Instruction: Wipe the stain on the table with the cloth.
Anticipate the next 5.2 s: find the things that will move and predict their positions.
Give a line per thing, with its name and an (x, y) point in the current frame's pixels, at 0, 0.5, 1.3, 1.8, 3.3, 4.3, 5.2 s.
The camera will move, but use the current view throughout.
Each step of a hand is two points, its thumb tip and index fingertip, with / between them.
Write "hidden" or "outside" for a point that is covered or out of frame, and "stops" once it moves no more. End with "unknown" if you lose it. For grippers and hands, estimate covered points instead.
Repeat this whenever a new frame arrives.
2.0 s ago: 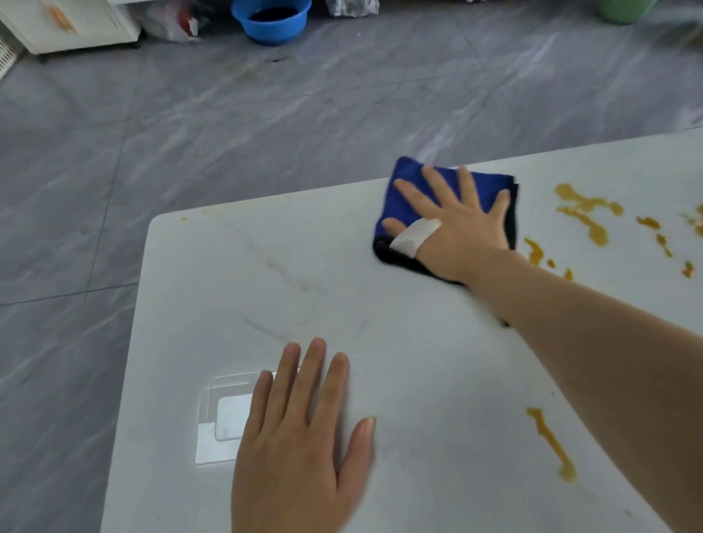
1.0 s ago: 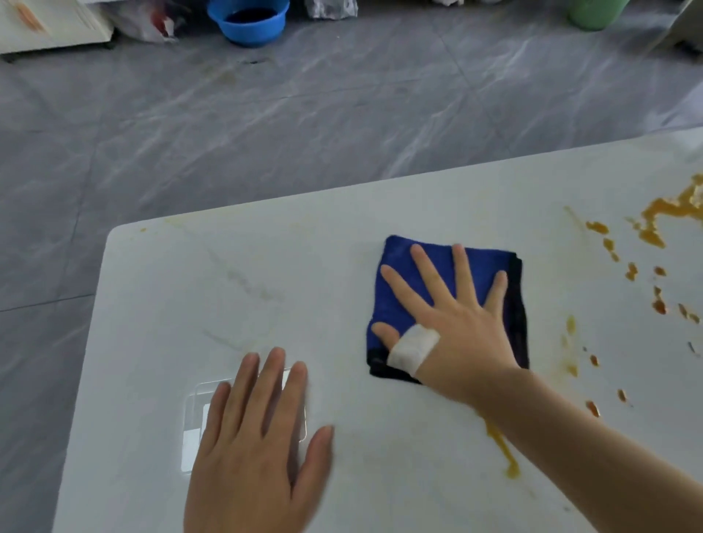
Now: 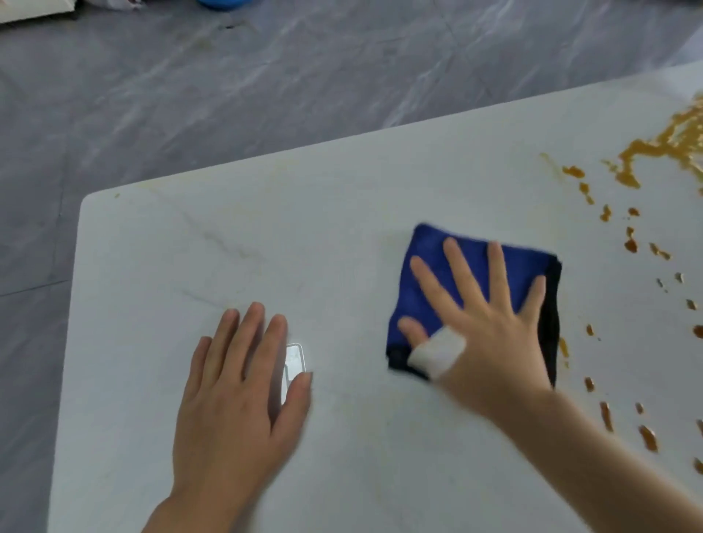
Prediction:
blue cloth with black edge: (476, 310) (455, 315) (525, 408) (455, 413) outside outside outside
right hand: (399, 323)/(412, 263) (391, 323)/(397, 257) (439, 426)/(451, 351) (383, 434)/(390, 363) outside/(461, 482) outside/(455, 491) outside

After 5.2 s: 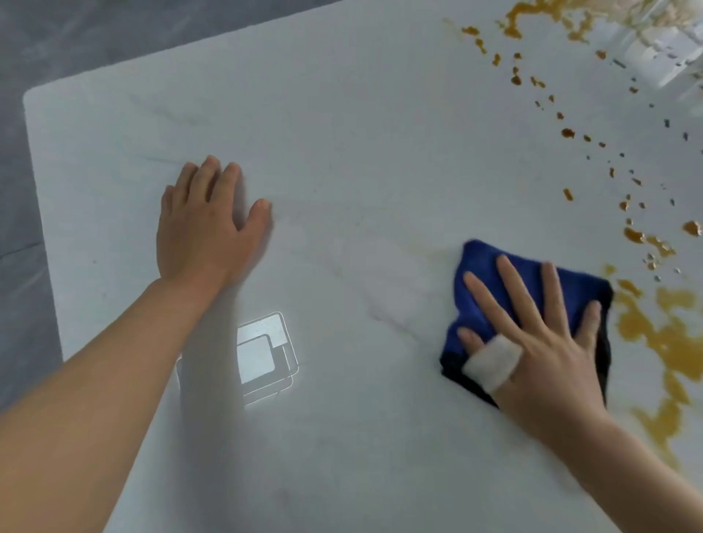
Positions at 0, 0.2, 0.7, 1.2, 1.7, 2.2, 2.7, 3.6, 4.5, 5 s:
blue cloth with black edge: (529, 332) (516, 436) (554, 403) (551, 414) (547, 411) (461, 427) (514, 513) (521, 462) outside (670, 435)
left hand: (258, 202)/(230, 167) (262, 201)/(233, 168) (261, 201)/(231, 170) (263, 203)/(230, 168) (377, 448)/(337, 392) (370, 445)/(332, 390) (375, 446)/(333, 387) (363, 449)/(329, 387) (368, 453)/(332, 387) (378, 449)/(330, 386)
right hand: (457, 333)/(463, 274) (428, 452)/(428, 384) (476, 389)/(484, 334) (469, 411)/(474, 351) (470, 421)/(474, 360) (389, 463)/(380, 386) outside/(421, 451) (451, 502)/(441, 414) outside/(490, 477) (586, 465)/(571, 381)

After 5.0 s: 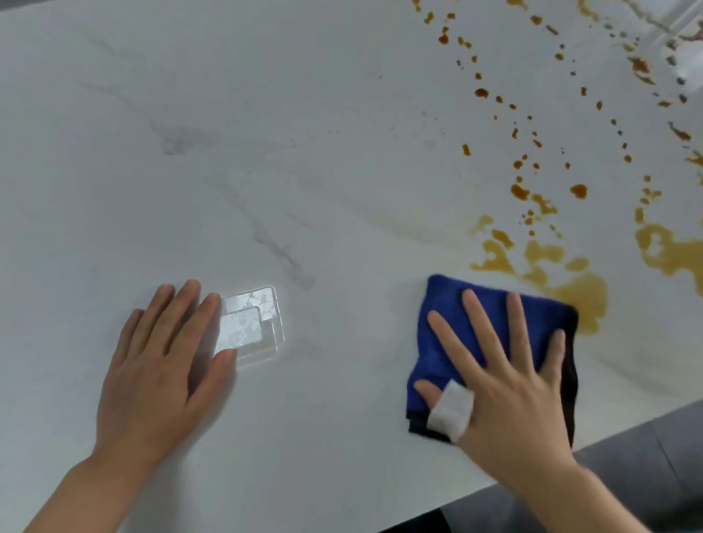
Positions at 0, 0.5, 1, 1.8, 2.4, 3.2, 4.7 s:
blue cloth with black edge: (494, 363) (484, 304) (449, 353) (426, 222) (425, 225) (456, 173) (447, 76)
left hand: (230, 344)/(213, 297) (227, 349)/(211, 295) (232, 342)/(214, 297) (229, 344)/(212, 295) (233, 330)/(218, 296) (231, 327)/(216, 287) (324, 149)/(300, 133)
right hand: (416, 381)/(432, 316) (413, 321)/(424, 262) (375, 380)/(380, 318) (358, 240)/(369, 181) (357, 246)/(362, 192) (391, 190)/(409, 136) (390, 84)/(400, 46)

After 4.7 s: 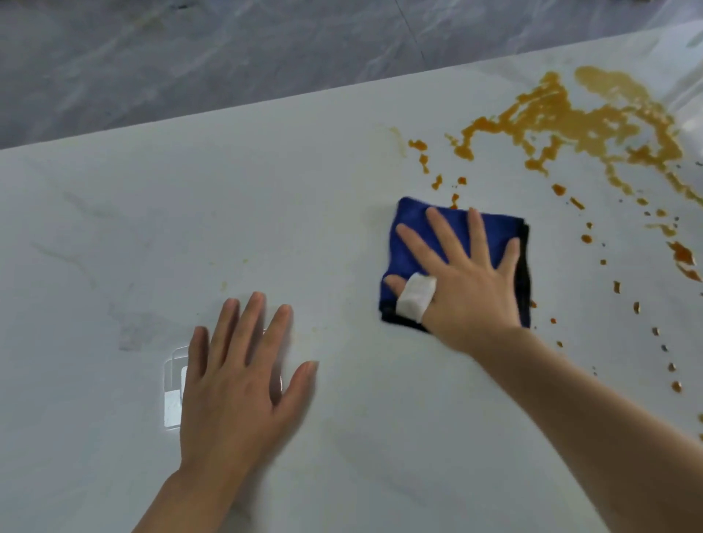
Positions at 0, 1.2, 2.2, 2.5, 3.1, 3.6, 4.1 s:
blue cloth with black edge: (457, 270) (402, 208) (434, 154) (368, 153) (410, 140) (471, 165) (530, 122)
left hand: (306, 357)/(284, 312) (309, 348)/(286, 308) (309, 350)/(282, 306) (312, 342)/(285, 305) (314, 346)/(287, 308) stops
right hand: (390, 279)/(405, 220) (344, 224)/(346, 172) (376, 162)/(392, 120) (312, 171)/(314, 123) (354, 154)/(363, 108) (417, 188)/(427, 139) (473, 122)/(491, 92)

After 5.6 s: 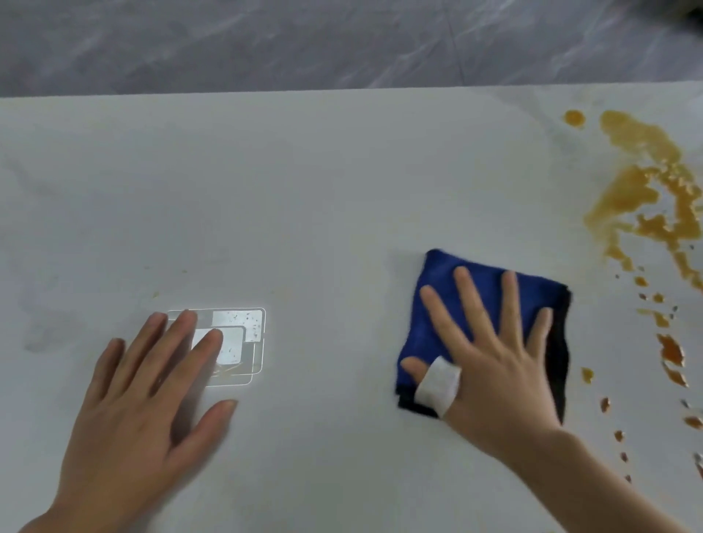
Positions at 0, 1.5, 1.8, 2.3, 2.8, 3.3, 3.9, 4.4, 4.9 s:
blue cloth with black edge: (485, 341) (445, 451) (585, 477) (438, 470) outside outside outside outside outside
left hand: (231, 394)/(220, 337) (228, 403)/(212, 333) (222, 405)/(213, 332) (219, 407)/(211, 333) (220, 408)/(212, 331) (222, 408)/(214, 329) (221, 415)/(214, 330) (221, 408)/(213, 328) (230, 437)/(212, 353)
right hand: (408, 353)/(426, 295) (360, 472)/(375, 390) (495, 473)/(519, 388) (352, 495)/(372, 407) outside/(282, 515) outside outside outside outside

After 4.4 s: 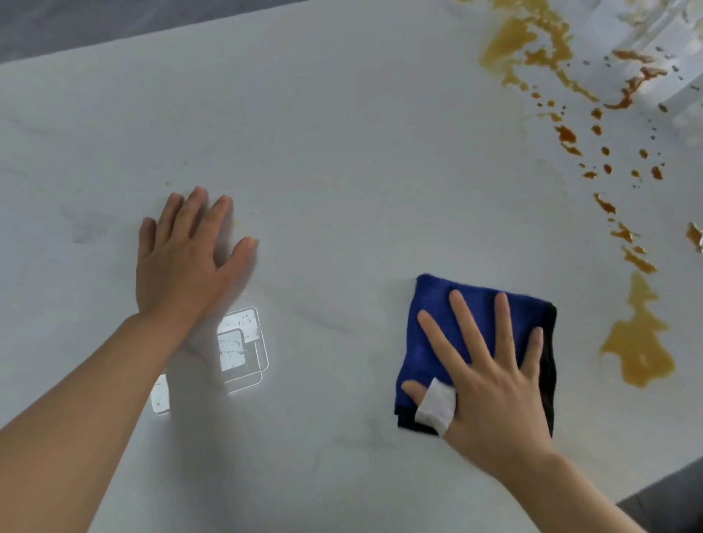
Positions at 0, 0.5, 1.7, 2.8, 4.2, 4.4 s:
blue cloth with black edge: (479, 358) (466, 417) (457, 367) (503, 404) (607, 334) (610, 373)
left hand: (248, 240)/(224, 199) (261, 247)/(229, 208) (356, 425)/(322, 377) (362, 430)/(321, 379) (360, 428)/(318, 378) (360, 424)/(318, 378)
right hand: (404, 379)/(422, 320) (389, 438)/(403, 370) (393, 396)/(398, 330) (438, 434)/(435, 361) (535, 355)/(531, 290) (530, 395)/(537, 323)

